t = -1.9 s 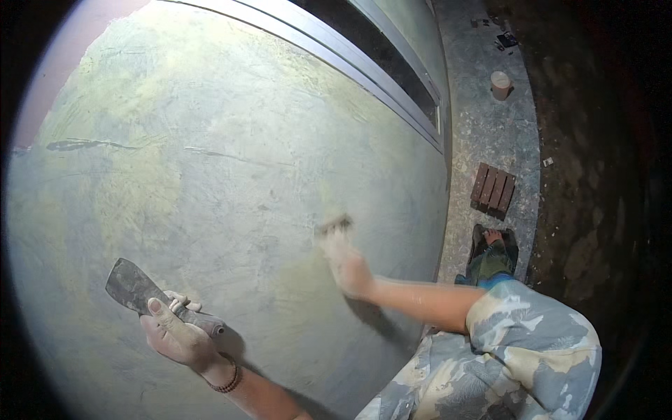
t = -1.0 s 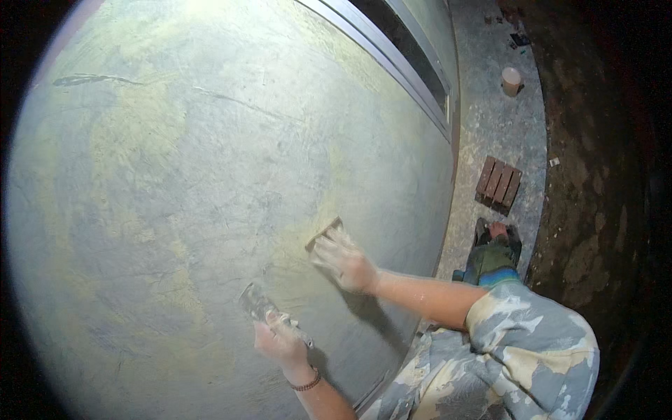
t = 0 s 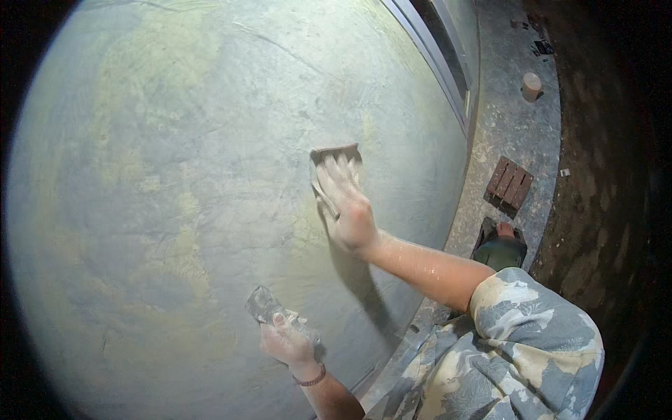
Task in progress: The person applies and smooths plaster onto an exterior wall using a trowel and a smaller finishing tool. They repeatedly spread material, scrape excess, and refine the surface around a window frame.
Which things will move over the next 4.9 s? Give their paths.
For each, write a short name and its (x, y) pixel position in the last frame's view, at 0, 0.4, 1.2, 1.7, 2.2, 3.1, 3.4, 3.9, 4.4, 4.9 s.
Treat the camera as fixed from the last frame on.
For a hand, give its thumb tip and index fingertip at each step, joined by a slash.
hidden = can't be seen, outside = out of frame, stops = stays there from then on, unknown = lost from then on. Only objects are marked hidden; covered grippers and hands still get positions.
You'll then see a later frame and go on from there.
metal putty knife: (280, 318) (277, 316) (283, 302) (292, 304) (298, 284) (288, 287) (298, 292) (319, 296) (330, 294) (315, 290)
folded sandpaper sheet: (336, 165) (330, 141) (286, 89) (277, 88) (251, 92) (160, 82) outside outside (246, 5) (239, 217)
left hand: (272, 315)/(282, 312) (269, 313)/(286, 312) (282, 306)/(295, 312) (285, 302)/(298, 304) (290, 284)/(302, 287) (282, 286)/(295, 287) (286, 290)/(301, 292) (308, 299)/(320, 293) (319, 296)/(332, 290) (316, 293)/(332, 288)
right hand: (329, 228)/(323, 204) (321, 201)/(317, 175) (285, 168)/(271, 141) (277, 164)/(263, 144) (262, 145)/(239, 127) (190, 124)/(158, 112) (210, 63)/(187, 34) (293, 32)/outside (276, 74)/(232, 49) (283, 203)/(241, 218)

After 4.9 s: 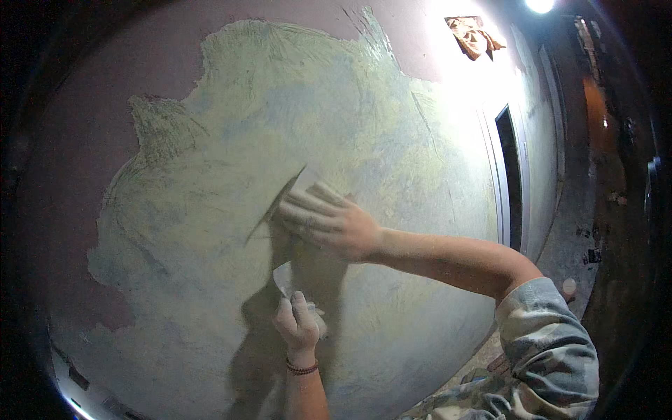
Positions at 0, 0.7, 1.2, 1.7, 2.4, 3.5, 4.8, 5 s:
metal putty knife: (295, 293) (298, 292) (288, 296) (287, 295) (287, 293) (266, 302) stops
folded sandpaper sheet: (301, 195) (334, 77) (274, 135) (282, 209) (319, 92) (248, 243) (321, 140) (303, 238)
left hand: (295, 293)/(307, 304) (297, 292)/(303, 302) (287, 298)/(296, 307) (287, 295)/(296, 305) (285, 295)/(289, 313) (267, 307)/(270, 314) (267, 302)/(277, 310) (265, 300)/(277, 307)
right hand: (328, 212)/(304, 194) (309, 135)/(298, 104) (288, 195)/(266, 163) (302, 224)/(273, 203) (310, 152)/(298, 122) (278, 242)/(247, 225) (315, 185)/(308, 158) (308, 254)/(290, 242)

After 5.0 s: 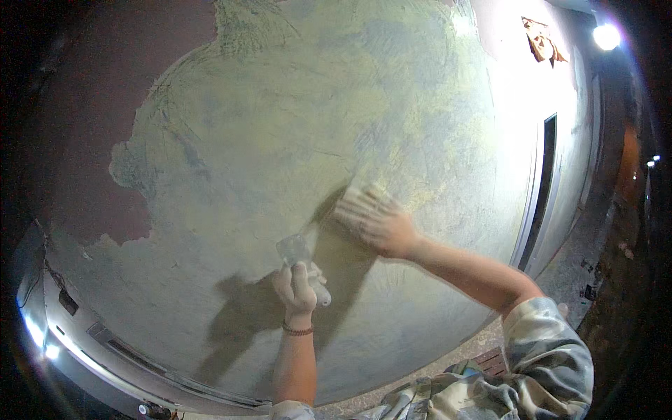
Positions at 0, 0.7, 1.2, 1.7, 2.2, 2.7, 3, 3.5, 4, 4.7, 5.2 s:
metal putty knife: (302, 268) (291, 270) (284, 274) (275, 278) (273, 274) (274, 273) (299, 274) (459, 311) (527, 329) (531, 358) (534, 381)
folded sandpaper sheet: (358, 203) (324, 200) (323, 236) (357, 245) (406, 204) (465, 154) (380, 281) (444, 354) (506, 354) (508, 373) (511, 387)
left hand: (299, 264)/(310, 274) (280, 265)/(296, 269) (264, 268)/(282, 271) (258, 269)/(272, 275) (256, 267)/(267, 273) (261, 264)/(271, 268) (292, 262)/(303, 268) (462, 304)/(461, 315) (331, 65)/(298, 23) (475, 265)/(476, 259) (464, 59)/(460, 26)
right hand: (358, 222)/(342, 204) (337, 227)/(315, 209) (339, 246)/(317, 228) (367, 252)/(354, 236) (402, 230)/(394, 212) (435, 189)/(437, 166) (397, 286)/(384, 270) (450, 345)/(438, 338) (516, 343)/(510, 338) (520, 365)/(518, 360) (523, 381)/(522, 375)

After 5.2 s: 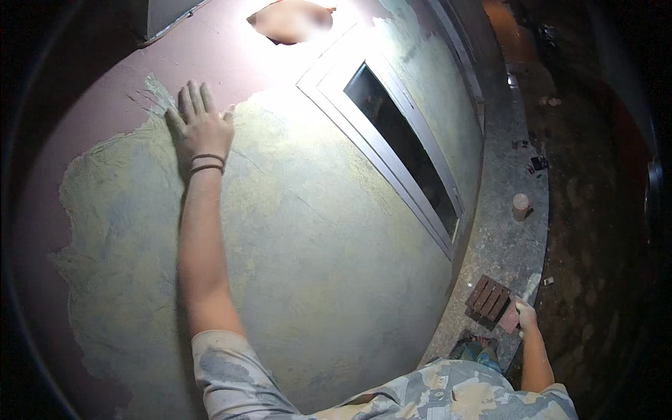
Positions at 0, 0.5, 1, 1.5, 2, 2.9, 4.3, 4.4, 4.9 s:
metal putty knife: (529, 295) (544, 335) (543, 337) (533, 320) (507, 314) (395, 298) (353, 258) (352, 259) (352, 263)
folded sandpaper sheet: (510, 315) (527, 350) (526, 354) (522, 343) (499, 339) (395, 317) (370, 195) (369, 196) (369, 163)
left hand: (229, 111)/(205, 85) (384, 247)/(385, 235) (215, 229)/(188, 210) (298, 343)/(279, 325) (279, 344)/(253, 342) (329, 342)/(307, 343) (360, 255)/(356, 254) (360, 255)/(355, 254) (361, 260)/(358, 259)
right hand: (517, 304)/(514, 298) (534, 340)/(533, 334) (531, 342)/(531, 338) (521, 331)/(520, 328) (495, 328)/(496, 325) (398, 322)/(391, 317) (375, 206)/(367, 202) (374, 206)/(366, 202) (365, 186)/(359, 176)

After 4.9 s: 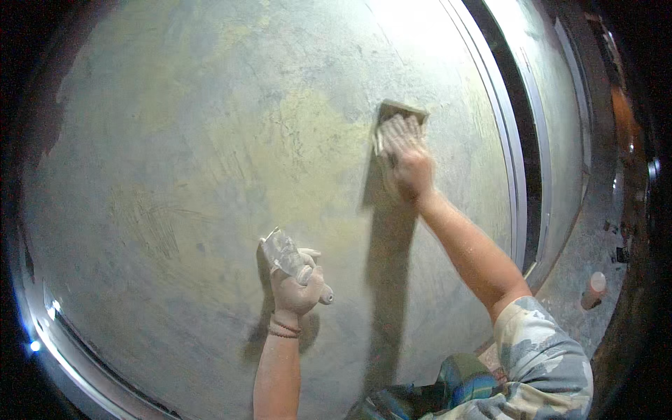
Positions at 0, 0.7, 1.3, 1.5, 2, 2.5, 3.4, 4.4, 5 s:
metal putty knife: (296, 266) (299, 269) (303, 262) (304, 262) (301, 231) (310, 223) (310, 226) (310, 236) (291, 257)
folded sandpaper sheet: (400, 125) (382, 116) (344, 156) (350, 151) (395, 102) (391, 136) (379, 111) (366, 62) (329, 218)
left hand: (315, 271)/(311, 266) (315, 269)/(314, 270) (314, 265)/(312, 265) (312, 260)/(314, 258) (308, 240)/(274, 209) (315, 240)/(289, 203) (321, 241)/(289, 212) (323, 249)/(293, 220) (297, 262)/(270, 233)
right hand: (382, 162)/(377, 139) (362, 161)/(354, 138) (339, 180)/(328, 157) (350, 180)/(334, 157) (381, 131)/(377, 108) (386, 177)/(372, 158) (374, 154)/(363, 135) (356, 127)/(344, 104) (352, 228)/(327, 213)

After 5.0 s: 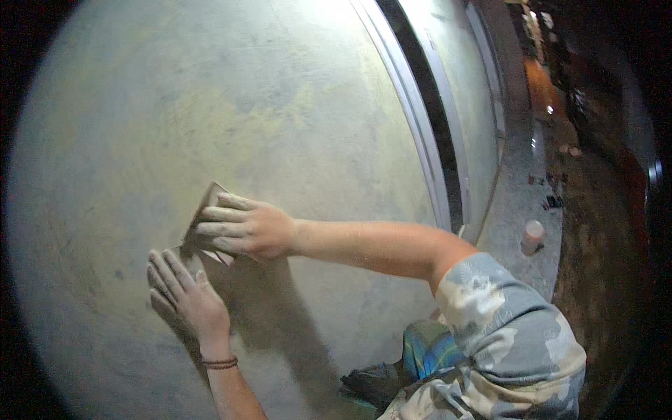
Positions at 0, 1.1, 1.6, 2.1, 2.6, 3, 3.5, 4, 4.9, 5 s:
metal putty knife: (187, 268) hidden (174, 290) (171, 292) (169, 294) (168, 291) (170, 294) (167, 303) stops
folded sandpaper sheet: (212, 223) (312, 115) (326, 104) (298, 112) (242, 164) (232, 151) (204, 214) (201, 273) (179, 266) (152, 203)
left hand: (195, 272)/(164, 247) (181, 293)/(149, 272) (183, 298)/(150, 277) unknown
right hand: (236, 229)/(209, 218) (288, 169)/(283, 153) (305, 148)/(305, 131) (288, 154)/(283, 133) (250, 194)/(238, 176) (235, 192)/(226, 169) (213, 225)/(203, 209) (212, 276)/(201, 266) (188, 261)/(164, 248) (177, 228)/(149, 214)

